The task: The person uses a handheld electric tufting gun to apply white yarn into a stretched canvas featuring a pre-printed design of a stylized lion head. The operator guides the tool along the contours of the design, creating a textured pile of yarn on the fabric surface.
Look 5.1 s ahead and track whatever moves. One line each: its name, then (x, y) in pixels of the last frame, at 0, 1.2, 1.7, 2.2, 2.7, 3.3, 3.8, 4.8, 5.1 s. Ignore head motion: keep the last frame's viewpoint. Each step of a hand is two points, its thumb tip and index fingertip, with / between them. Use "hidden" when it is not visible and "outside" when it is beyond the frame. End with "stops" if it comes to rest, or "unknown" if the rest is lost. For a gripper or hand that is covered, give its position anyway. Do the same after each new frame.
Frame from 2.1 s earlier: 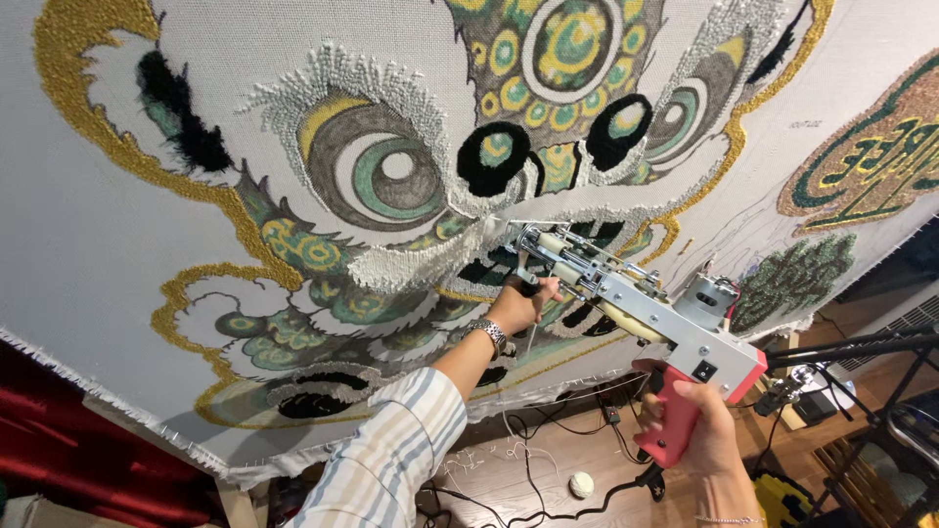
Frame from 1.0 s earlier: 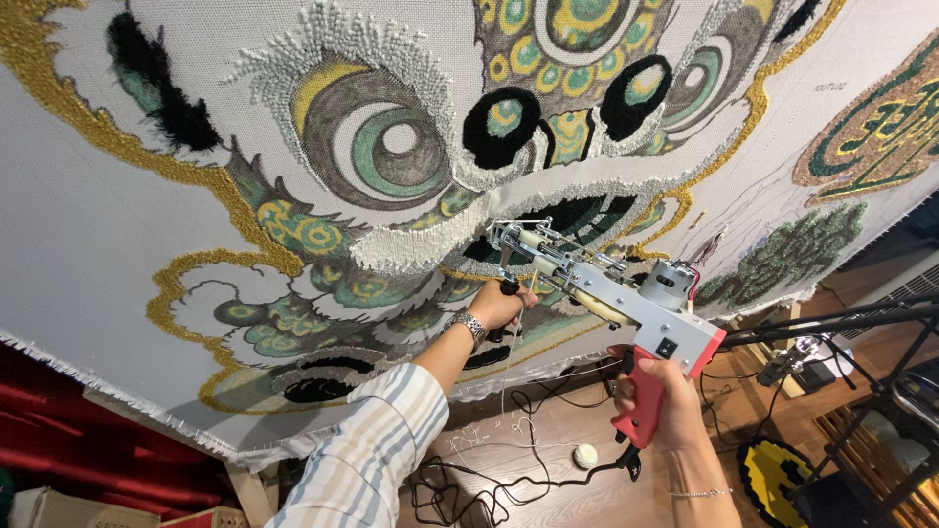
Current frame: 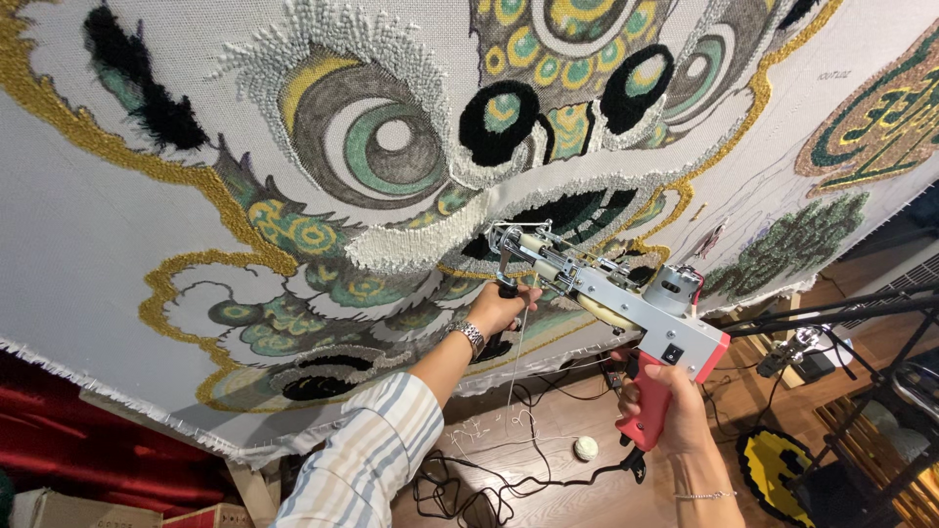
grey and red tufting gun: (631, 307) (574, 289) (559, 299) (553, 293) (554, 287) (557, 279) (559, 274) (567, 265) (570, 267)
white yarn strand: (519, 345) (500, 329) (488, 329) hidden hidden hidden hidden (523, 315) (515, 321)
left hand: (539, 292)/(534, 298) (511, 268)/(507, 275) (462, 259)/(444, 257) (458, 245)/(443, 244) (461, 243)/(440, 234) (462, 237)/(441, 228) (462, 232)/(442, 225) (466, 223)/(447, 222) (468, 225)/(448, 219)
right hand: (653, 370)/(617, 358) (581, 355)/(576, 339) (552, 362)/(551, 351) (547, 352)/(551, 357) (550, 349)/(555, 345) (552, 344)/(555, 348) (556, 340)/(558, 336) (561, 335)/(564, 328) (565, 335)/(565, 328)

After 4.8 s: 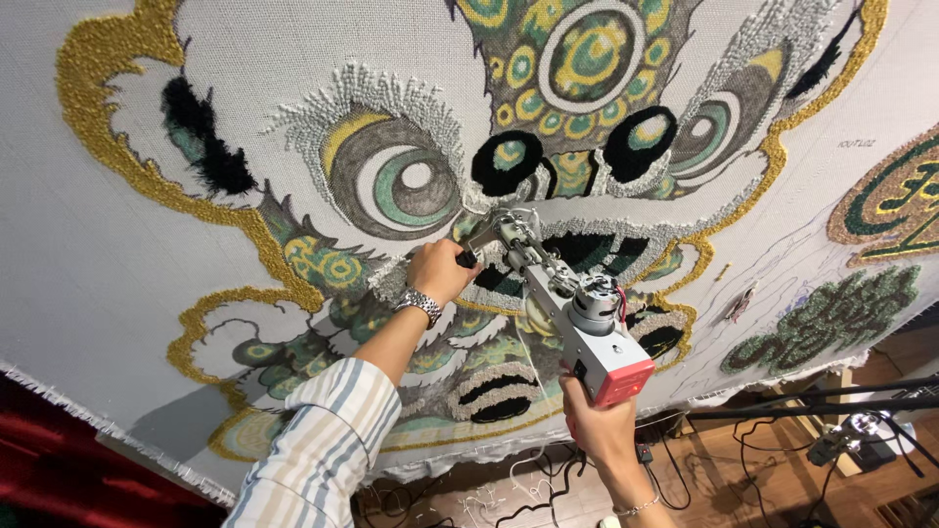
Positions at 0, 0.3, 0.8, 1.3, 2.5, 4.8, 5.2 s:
grey and red tufting gun: (574, 312) (576, 315) (606, 321) (681, 320) (484, 370) (519, 379) (567, 363)
white yarn strand: (531, 359) (523, 365) (544, 351) (556, 373) (442, 436) (697, 362) (513, 420)
left hand: (481, 269)/(464, 267) (482, 270)/(464, 264) (520, 285)/(504, 285) (574, 305)/(575, 313) (417, 388)/(418, 398) (461, 391)/(454, 393) (489, 366)/(484, 367)
right hand: (564, 379)/(569, 374) (568, 380)/(569, 373) (603, 384)/(601, 381) (730, 395)/(682, 372) (521, 248)/(505, 235) (787, 282)/(776, 259) (699, 437)/(661, 384)

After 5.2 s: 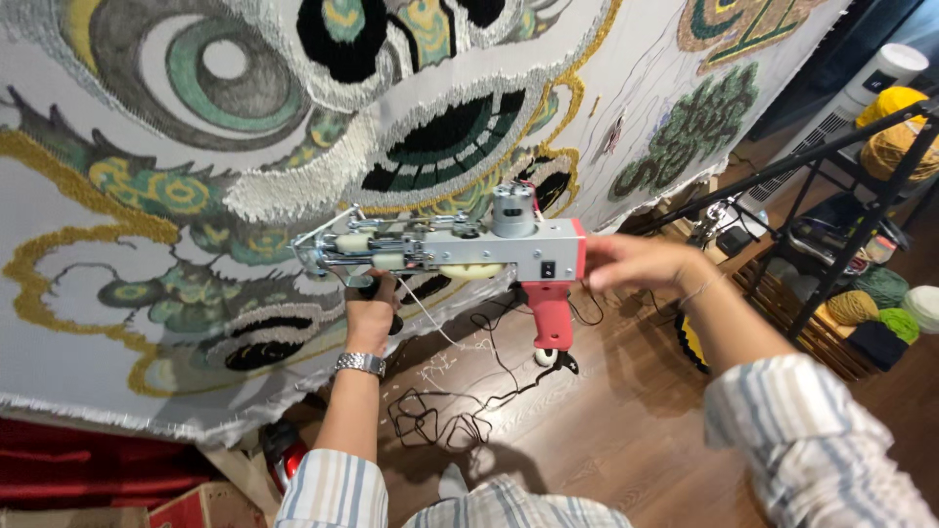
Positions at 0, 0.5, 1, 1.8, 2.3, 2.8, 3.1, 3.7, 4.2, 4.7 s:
grey and red tufting gun: (469, 251) (529, 237) (568, 219) (585, 199) (611, 219) (616, 230) (602, 236) (580, 242) (556, 235) (534, 223)
white yarn strand: (430, 318) (419, 353) (487, 311) (514, 318) (524, 325) (535, 322) (517, 327) (481, 339) (470, 310) (451, 288)
left hand: (393, 274)/(388, 276) (445, 250)/(446, 253) (485, 233)/(484, 238) (507, 227)/(505, 230) (525, 245)/(526, 241) (545, 261)/(540, 264) (528, 277)/(519, 283) (496, 296)/(488, 301) (474, 258)/(461, 276) (434, 233)/(419, 252)
right hand: (590, 281)/(555, 244) (586, 264)/(573, 267) (625, 275)/(620, 268) outside/(851, 189) (698, 244)/(659, 255) (674, 253)/(642, 265) (659, 261)/(628, 273) (636, 267)/(604, 285) (584, 280)/(567, 286) (543, 274)/(551, 276)

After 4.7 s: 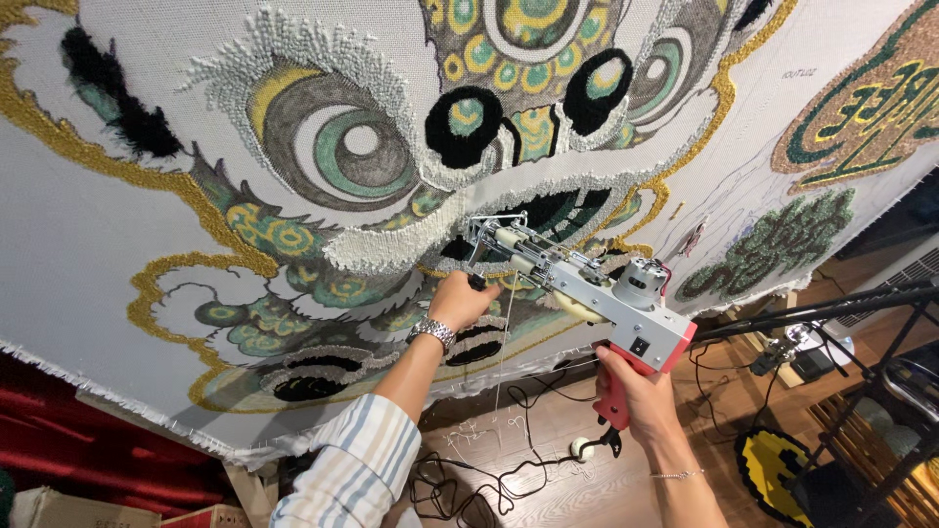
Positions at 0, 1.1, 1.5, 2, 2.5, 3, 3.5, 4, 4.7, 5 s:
grey and red tufting gun: (599, 298) (566, 289) (517, 286) (519, 289) (520, 283) (521, 276) (523, 274) (524, 267) stops
white yarn strand: (505, 345) (497, 336) (483, 345) (483, 351) (482, 348) (493, 339) (504, 330) (496, 322) (503, 312) (497, 324)
left hand: (498, 288)/(480, 305) (478, 278)/(461, 290) (420, 255)/(409, 244) (417, 249)/(410, 241) (414, 243)/(409, 234) (414, 238)/(409, 225) (413, 234)/(407, 218) (411, 228)/(406, 212) stops
right hand: (601, 352)/(608, 355) (563, 342)/(571, 345) (515, 341)/(531, 326) (510, 345)/(523, 334) (511, 343)/(521, 335) (512, 337)/(520, 338) (514, 335)/(521, 338) (514, 332)/(519, 332) stops

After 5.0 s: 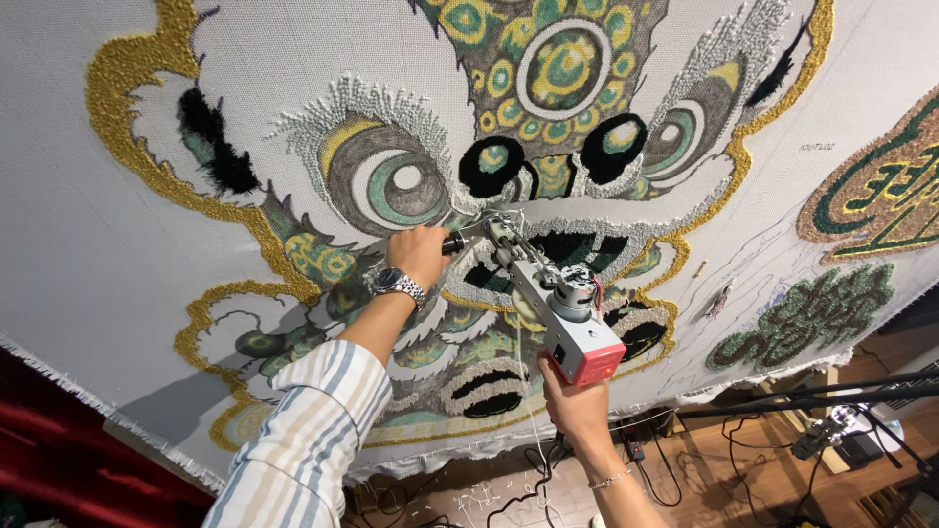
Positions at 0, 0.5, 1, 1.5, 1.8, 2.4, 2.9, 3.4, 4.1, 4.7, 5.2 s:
grey and red tufting gun: (555, 301) (557, 305) (577, 306) (638, 317) (657, 324) (657, 344) (661, 343) (642, 339) (621, 330) (616, 325) (613, 323)
white yarn strand: (521, 359) (513, 360) (514, 357) (537, 360) (548, 366) (534, 385) (537, 383) (523, 386) (510, 390) stops
left hand: (448, 260)/(443, 244) (450, 259)/(444, 244) (482, 282)/(468, 276) (557, 309)/(558, 299) (568, 307)/(562, 295) (552, 348)/(543, 348) (553, 340)/(552, 339) (540, 337)/(537, 342) (525, 338)/(521, 342) (519, 338)/(513, 341) (526, 327)/(518, 333)
right hand: (541, 362)/(546, 363) (543, 364)/(548, 361) (570, 365)/(577, 364) (647, 377)/(635, 364) (666, 389)/(644, 373) (672, 407)/(646, 390) (676, 412)/(646, 393) (659, 401)/(629, 389) (640, 390)/(610, 381) (633, 383)/(605, 374) (627, 379)/(601, 372)

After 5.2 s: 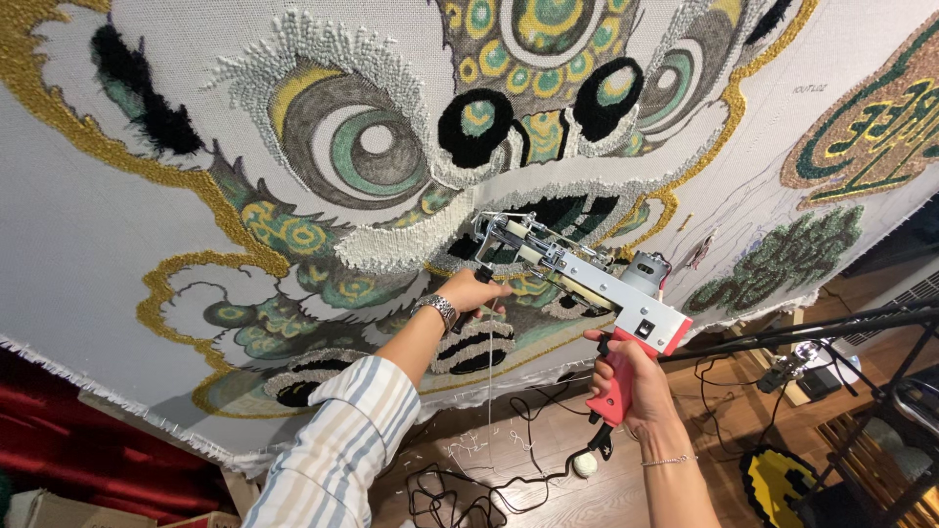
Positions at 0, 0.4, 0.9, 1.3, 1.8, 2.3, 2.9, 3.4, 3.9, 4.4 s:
grey and red tufting gun: (599, 285) (582, 283) (535, 281) (541, 277) (543, 272) (541, 264) (545, 265) (548, 266) (552, 263) (622, 273)
white yarn strand: (490, 352) (475, 348) (492, 337) (500, 334) (515, 333) (510, 333) (513, 322) (529, 309) (515, 316) (529, 321)
left hand: (508, 292)/(500, 298) (489, 276)/(472, 283) (437, 253)/(422, 245) (436, 245)/(420, 229) (433, 240)/(422, 228) (431, 234)/(420, 222) (431, 233)/(422, 223) (434, 231)/(423, 226) (439, 235)/(426, 226) (525, 273)/(529, 256)
right hand: (614, 343)/(587, 336) (586, 341)/(572, 331) (534, 344)/(545, 336) (532, 338)/(537, 339) (534, 335)/(539, 329) (536, 332)/(540, 321) (538, 333)/(541, 323) (541, 333)/(546, 325) (549, 334)/(551, 328) (640, 351)/(615, 328)

